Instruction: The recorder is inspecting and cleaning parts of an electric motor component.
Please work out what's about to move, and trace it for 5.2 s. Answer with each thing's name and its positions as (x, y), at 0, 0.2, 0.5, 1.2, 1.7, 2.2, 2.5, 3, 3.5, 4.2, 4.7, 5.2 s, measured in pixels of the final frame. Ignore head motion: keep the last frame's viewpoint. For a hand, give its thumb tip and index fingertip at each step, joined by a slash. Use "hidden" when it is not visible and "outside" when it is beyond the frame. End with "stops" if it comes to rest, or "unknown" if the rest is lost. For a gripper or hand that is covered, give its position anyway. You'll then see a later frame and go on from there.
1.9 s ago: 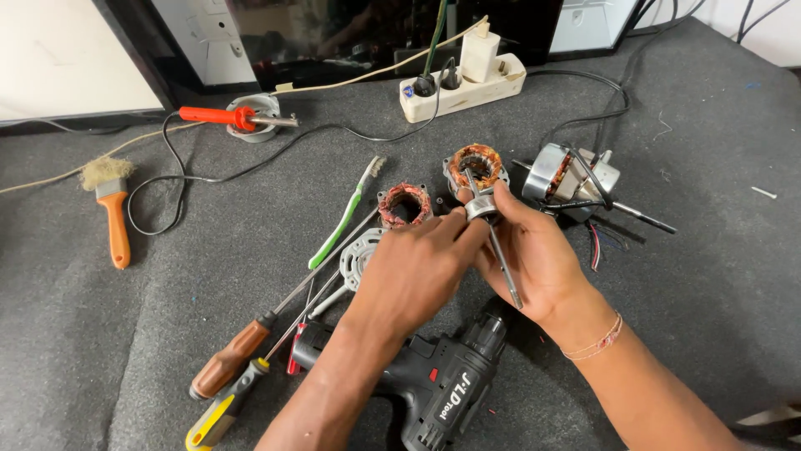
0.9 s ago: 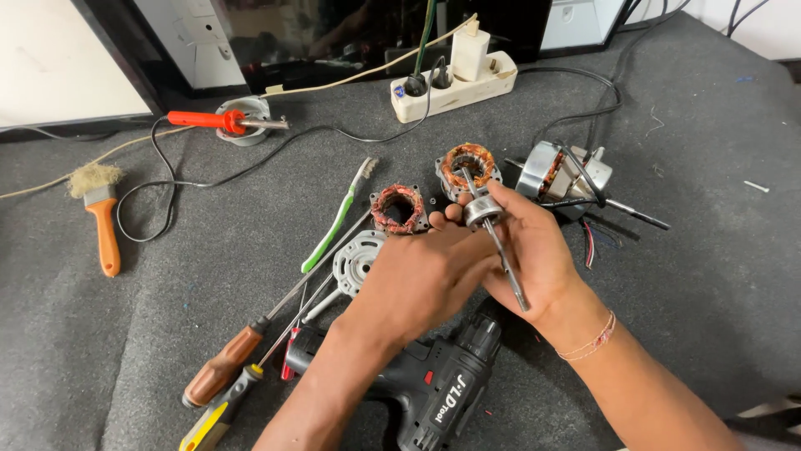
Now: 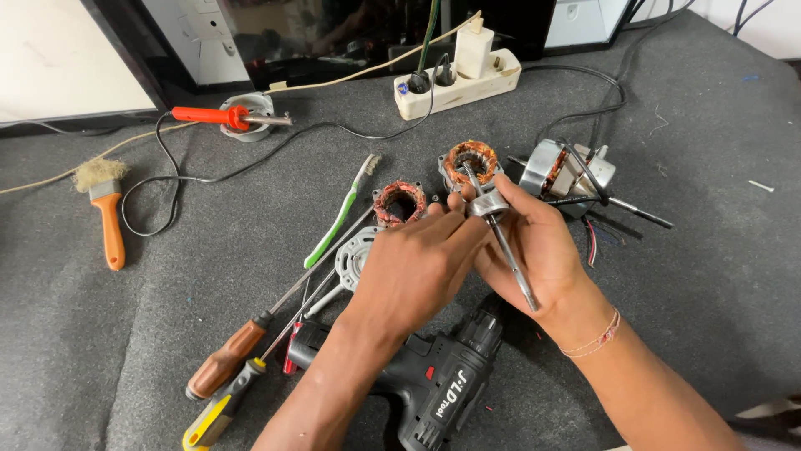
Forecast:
metal motor rotor with long shaft: (493, 219) (498, 218) (501, 217) (485, 211) (488, 214) (489, 217) (491, 215) (486, 220) (476, 217) stops
thin metal scraper blade: hidden hidden (504, 269) hidden hidden hidden hidden hidden (467, 244) (464, 252) hidden hidden
left hand: (482, 241)/(477, 242) (492, 251)/(487, 250) (500, 275)/(503, 269) (468, 224)/(459, 223) (481, 241)/(479, 240) (473, 241)/(470, 236) (477, 246)/(477, 241) (481, 251)/(484, 248) (483, 254)/(486, 237) (458, 237)/(459, 239) (462, 234)/(459, 230) (457, 238)/(453, 233)
right hand: (504, 176)/(473, 187) (508, 173)/(478, 183) (513, 172)/(482, 185) (503, 174)/(477, 176) (503, 171)/(469, 182) (503, 178)/(479, 185) (502, 174)/(474, 182) (500, 175)/(463, 187) (492, 178)/(460, 177) (490, 179)/(458, 176) (495, 177)/(460, 182) (494, 177)/(459, 185)

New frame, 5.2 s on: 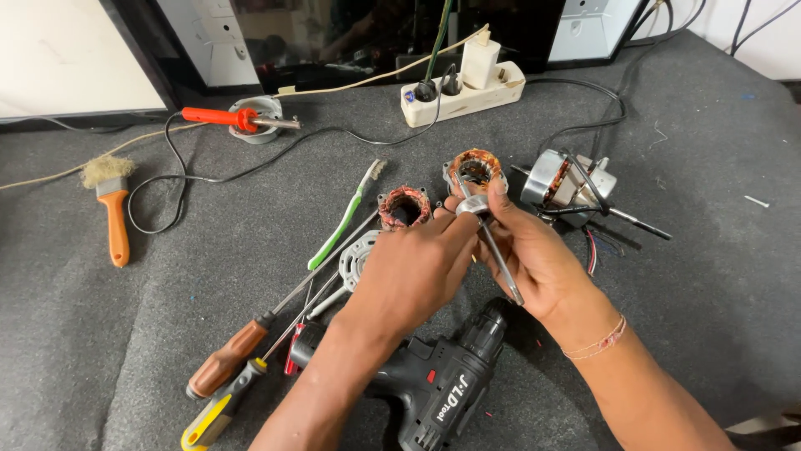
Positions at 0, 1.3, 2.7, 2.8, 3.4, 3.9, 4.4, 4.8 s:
metal motor rotor with long shaft: (479, 220) (496, 217) (492, 217) (493, 216) (486, 218) (492, 214) (487, 221) (488, 222)
left hand: (467, 243)/(463, 238) (478, 248)/(479, 245) (482, 246)/(473, 248) (481, 247)/(476, 249) (476, 236)/(472, 232) (464, 230)/(459, 219) (462, 240)/(468, 246) (488, 248)/(481, 250)
right hand: (504, 186)/(468, 193) (521, 180)/(484, 183) (512, 177)/(490, 185) (509, 179)/(487, 184) (510, 189)/(477, 176) (510, 194)/(474, 182) (500, 193)/(483, 188) (500, 192)/(487, 189)

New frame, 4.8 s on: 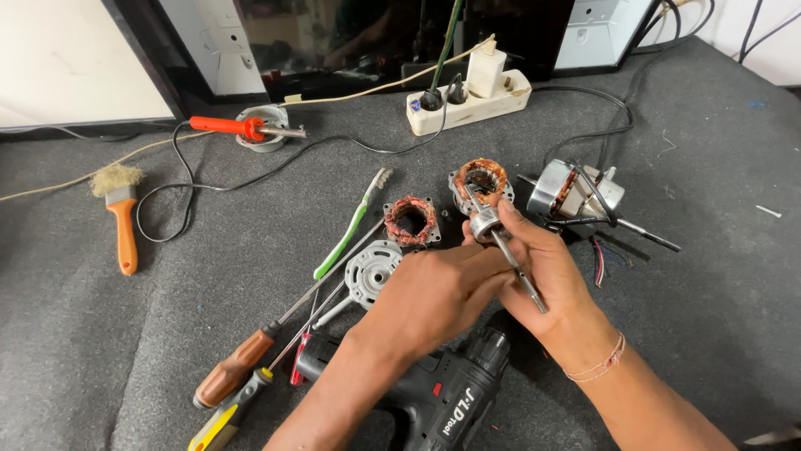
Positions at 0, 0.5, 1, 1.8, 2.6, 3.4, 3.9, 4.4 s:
metal motor rotor with long shaft: (494, 234) (493, 237) (496, 238) (497, 242) (509, 242) (506, 238) (505, 243) (505, 247)
left hand: (495, 263)/(488, 264) (482, 257)/(488, 258) (476, 252)/(485, 250) (479, 250)/(479, 250) (494, 266)/(492, 266) (478, 269)/(484, 263) (493, 273)/(487, 271) (464, 259)/(469, 252)

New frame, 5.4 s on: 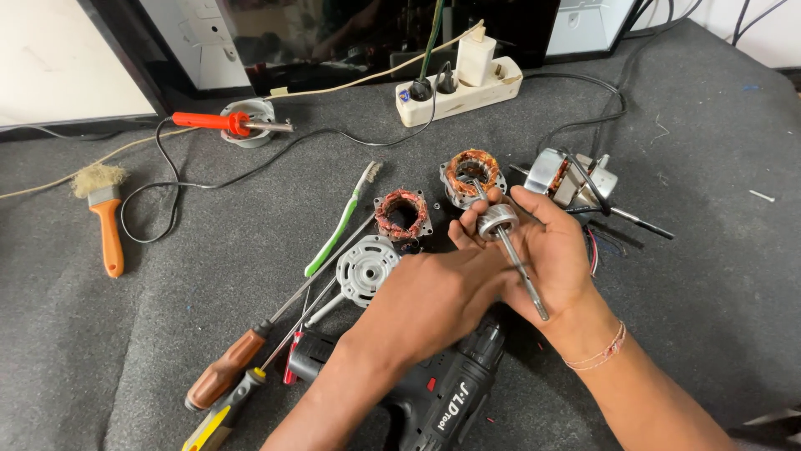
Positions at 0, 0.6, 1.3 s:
left hand: (495, 281)/(499, 270) (484, 259)/(480, 257) (506, 297)/(505, 290)
right hand: (518, 192)/(497, 197) (518, 186)/(495, 187) (530, 188)/(523, 198)

